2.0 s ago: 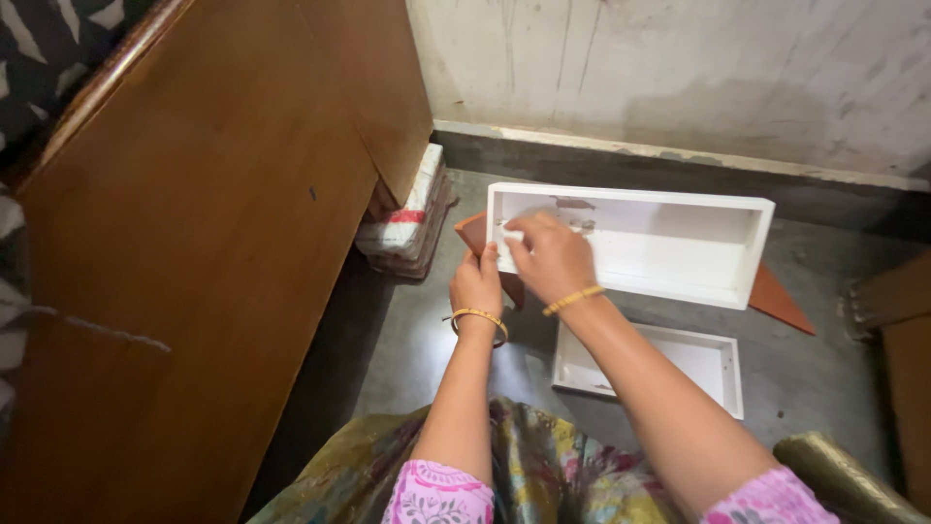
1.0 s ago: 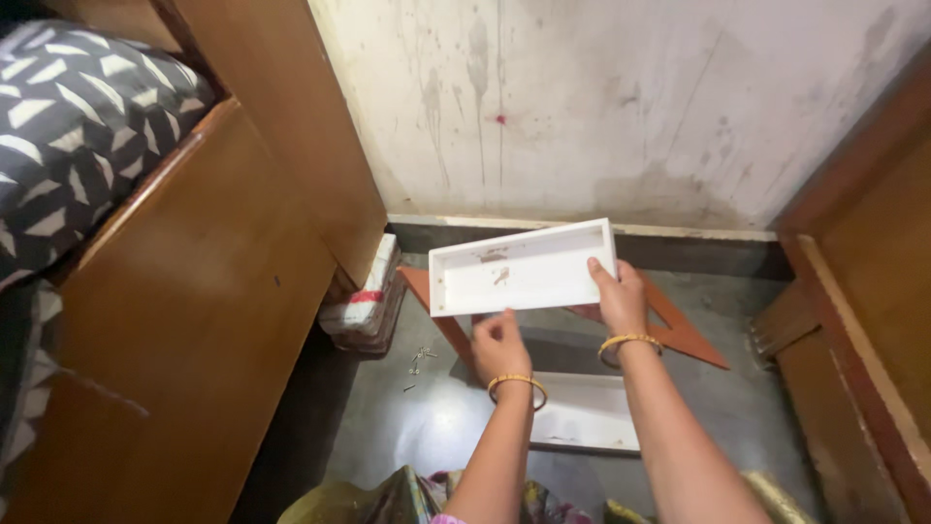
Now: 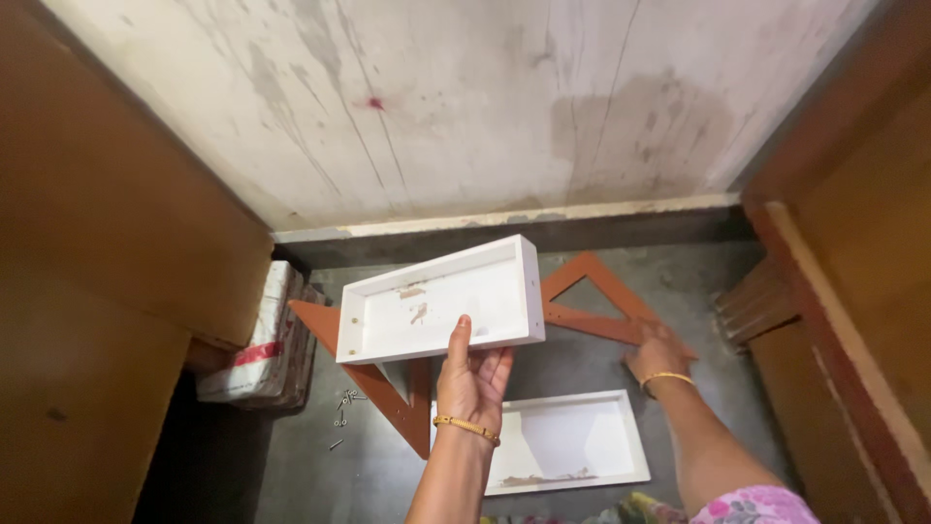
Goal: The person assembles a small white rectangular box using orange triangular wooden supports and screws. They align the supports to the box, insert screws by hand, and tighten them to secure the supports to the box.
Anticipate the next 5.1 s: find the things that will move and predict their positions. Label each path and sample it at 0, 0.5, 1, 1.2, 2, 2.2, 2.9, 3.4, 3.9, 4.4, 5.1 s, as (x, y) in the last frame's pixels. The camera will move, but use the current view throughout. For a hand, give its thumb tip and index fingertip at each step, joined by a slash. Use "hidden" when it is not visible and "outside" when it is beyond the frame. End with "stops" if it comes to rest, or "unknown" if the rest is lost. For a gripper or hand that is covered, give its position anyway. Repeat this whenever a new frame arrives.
white rectangular box with chipped paint: (441, 303) (451, 291) (421, 322) (398, 349) (372, 381) (348, 387) (366, 373) (354, 372) (371, 368) (347, 365) (250, 457)
orange triangular wooden support: (378, 376) (385, 362) (361, 407) (347, 437) (317, 457) (298, 475) (316, 462) (318, 463) (327, 460) (312, 479) (301, 500)
orange triangular wooden support: (599, 303) (588, 308) (586, 284) (572, 310) (454, 263) (462, 263) (481, 279) (454, 298) (465, 300) (447, 270) (264, 373)
left hand: (461, 318)/(477, 321) (469, 311)/(483, 319) (451, 324)/(465, 325) (441, 339)/(459, 335) (449, 354)/(436, 359) (428, 357)/(416, 363) (443, 346)/(427, 351) (431, 335)/(419, 341) (441, 342)/(429, 343) (429, 339)/(415, 327) (344, 366)/(359, 333)
right hand: (626, 351)/(642, 313) (625, 360)/(647, 328) (641, 316)/(640, 296) (624, 277)/(625, 247) (498, 288)/(510, 272) (498, 300)/(514, 278) (507, 329)/(499, 307) (472, 320)/(468, 288) (471, 309)/(475, 297) (464, 290)/(466, 274) (319, 416)/(284, 389)

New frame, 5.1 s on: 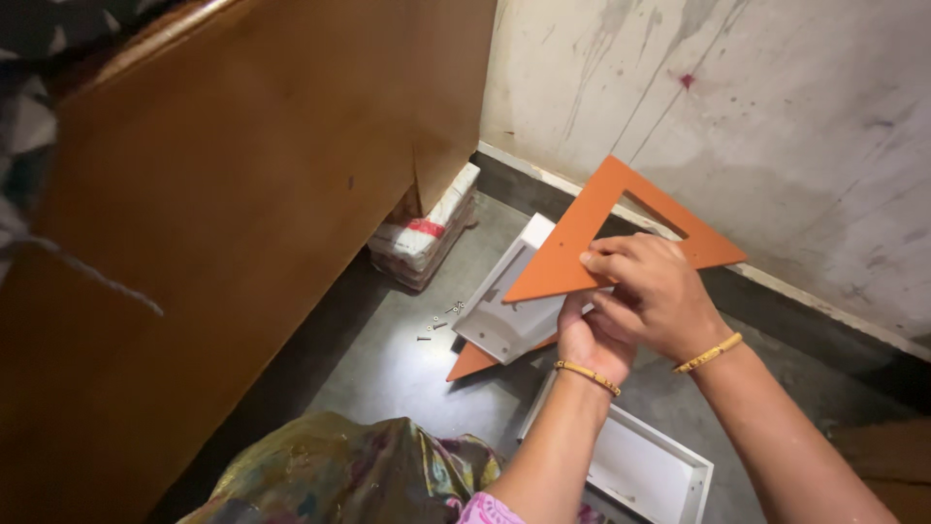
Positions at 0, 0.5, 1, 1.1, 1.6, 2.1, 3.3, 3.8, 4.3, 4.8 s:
white rectangular box with chipped paint: (512, 295) (502, 319) (532, 348) (533, 336) (527, 319) (524, 319) (550, 337) (526, 345) (546, 345) (533, 345)
orange triangular wooden support: (487, 357) (483, 388) (496, 419) stops
orange triangular wooden support: (623, 236) (598, 260) (615, 271) (607, 265) (609, 255) (584, 263) (583, 276) (578, 252) (578, 261) (570, 263)
small metal screw: hidden hidden hidden hidden hidden hidden hidden (595, 344) (585, 316) (578, 309)
left hand: (578, 277)/(605, 259) (568, 319)/(603, 342) (521, 264)/(510, 228) (541, 267)/(528, 224) (548, 254)/(538, 262) (534, 254)/(534, 265) (547, 268)/(544, 274) (540, 271)/(530, 277) (533, 274)/(528, 280) (530, 265)/(530, 278)
right hand: (595, 299)/(587, 260) (569, 335)/(557, 300) (596, 336)/(569, 315) (597, 332)/(566, 311) (601, 322)/(575, 314) (460, 367)/(449, 354) (461, 379)/(453, 366) (613, 360)/(603, 345) (601, 308)/(594, 294) (592, 310)/(587, 298)

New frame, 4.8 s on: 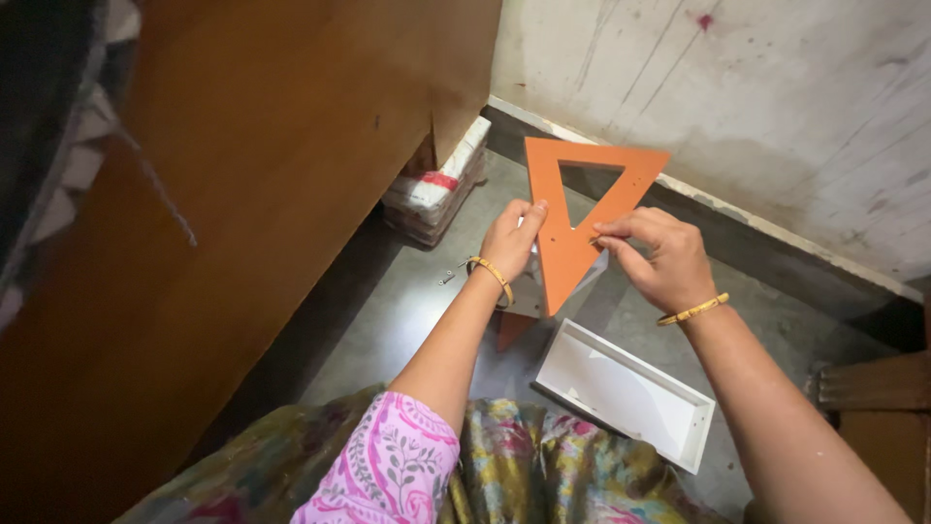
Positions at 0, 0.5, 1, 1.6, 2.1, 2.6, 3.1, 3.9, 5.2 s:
white rectangular box with chipped paint: (545, 279) (545, 282) (544, 289) (546, 288) (545, 296) (543, 301) (533, 308) (549, 289) (541, 233)
orange triangular wooden support: (582, 204) (587, 196) (573, 200) (579, 224) (595, 223) (593, 231) (606, 212) (618, 203) (610, 178)
small metal screw: (594, 240) (577, 219) (573, 217) (591, 229) (607, 239) (607, 249) (596, 254) (602, 247) (624, 242)
left hand: (542, 204)/(539, 220) (526, 217)/(532, 178) (560, 262)/(542, 220) (553, 238)/(553, 190) (560, 236)/(567, 210) (551, 228)/(571, 213) (548, 230)/(567, 209) (588, 278)/(575, 210) (595, 257)/(575, 203)
right hand: (608, 241)/(603, 229) (584, 228)/(584, 219) (577, 222)/(578, 214) (615, 230)/(602, 215) (615, 248)/(610, 238) (611, 257)/(609, 254) (617, 271)/(594, 263) (616, 276)/(603, 250) (451, 279)/(442, 267)

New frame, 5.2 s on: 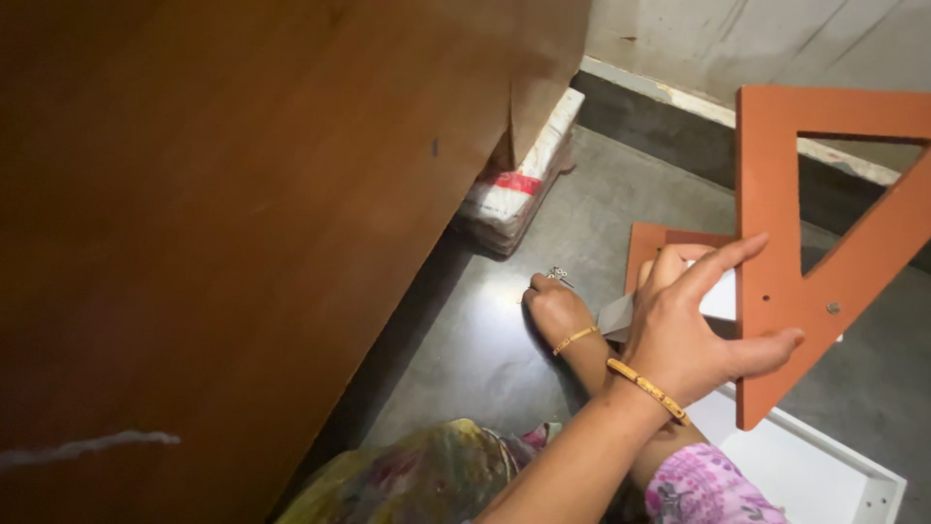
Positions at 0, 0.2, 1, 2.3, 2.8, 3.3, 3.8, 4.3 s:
white rectangular box with chipped paint: (698, 303) (698, 302) (736, 322) (743, 353) (744, 362) (730, 365) (736, 349) (741, 353)
orange triangular wooden support: (829, 218) (832, 212) (866, 240) (847, 252) (845, 252) (856, 262) (859, 250) (845, 254)
small metal screw: hidden (525, 301) (884, 369) (795, 283) (796, 310) (791, 320) (793, 326) (791, 314)
left hand: (792, 345)/(755, 253) (790, 339)/(753, 249) (796, 342)/(766, 247) (764, 324)/(776, 247) (762, 333)/(794, 263) (746, 331)/(783, 261) (695, 305)/(762, 232) (709, 313)/(739, 241)
right hand: (539, 305)/(529, 290) (537, 316)/(528, 302) (890, 378)/(867, 351) (807, 288)/(808, 275) (823, 322)/(818, 304) (827, 326)/(806, 310) (816, 333)/(814, 323) (802, 321)/(809, 315)

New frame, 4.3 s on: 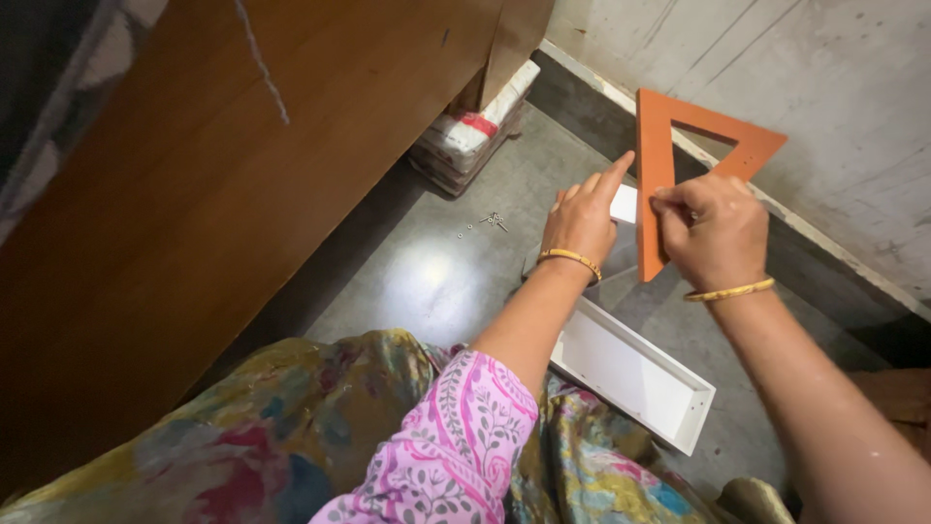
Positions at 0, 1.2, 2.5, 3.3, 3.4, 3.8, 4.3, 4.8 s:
white rectangular box with chipped paint: (620, 240) (619, 246) (622, 245) (719, 218) (725, 215) (655, 230) (613, 215) (622, 228)
orange triangular wooden support: hidden hidden (647, 269) outside outside (808, 188) (741, 156) (761, 223)
orange triangular wooden support: (689, 167) (691, 172) (702, 133) (573, 140) (553, 160) (520, 207) (464, 235) (513, 164)
left hand: (603, 213)/(630, 152) (608, 223)/(662, 193) (655, 206)/(705, 179) (589, 163)/(566, 148) (574, 189)/(551, 179) (530, 246)/(516, 241) (498, 250)/(493, 246) (523, 191)/(503, 168)
right hand: (659, 206)/(663, 200) (703, 240)/(694, 214) (638, 244)/(653, 225) (687, 153)/(658, 134) (661, 157)/(639, 150) (588, 198)/(590, 206) (536, 201)/(541, 206) (604, 186)/(573, 160)

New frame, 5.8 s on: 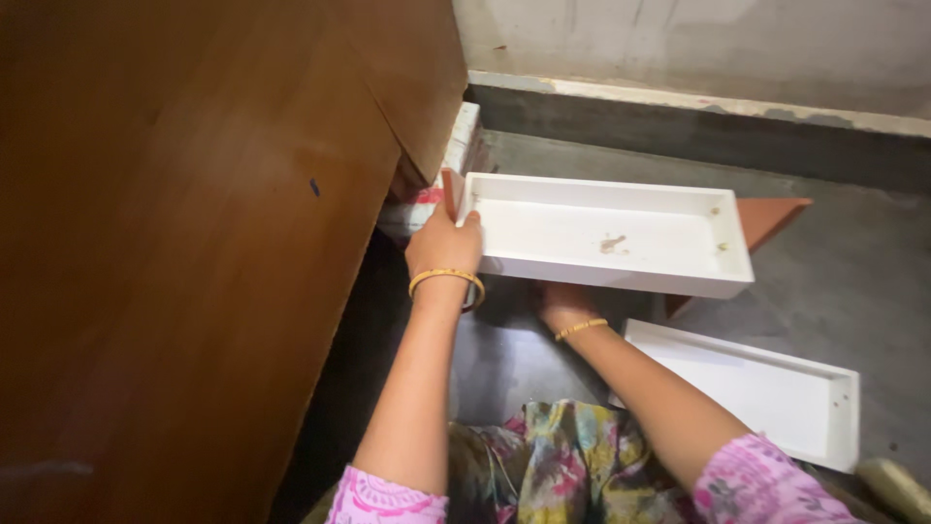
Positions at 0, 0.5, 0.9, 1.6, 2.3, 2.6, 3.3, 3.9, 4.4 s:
white rectangular box with chipped paint: (604, 233) (619, 228) (624, 232) (611, 258) (644, 270) (642, 270) (643, 289) stops
orange triangular wooden support: (749, 233) (766, 223) (774, 228) (744, 251) (768, 242) (775, 244) (773, 271) (782, 272) (781, 271)
orange triangular wooden support: (449, 199) (459, 193) (462, 198) (469, 230) (502, 245) (502, 237) (500, 246) (507, 250) (508, 250)
left hand: (475, 214)/(453, 199) (483, 207)/(461, 192) (487, 213)/(464, 197) (487, 246)/(465, 224) (521, 271)/(491, 241) (521, 270)/(492, 245) (519, 290)/(494, 263) (519, 300)/(493, 249) (520, 300)/(495, 248)
right hand: (535, 285)/(536, 273) (544, 292)/(543, 278) (513, 261)/(511, 253) (597, 309)/(600, 291) (562, 314)/(569, 290) (544, 393)/(548, 382) (523, 244)/(523, 248) stops

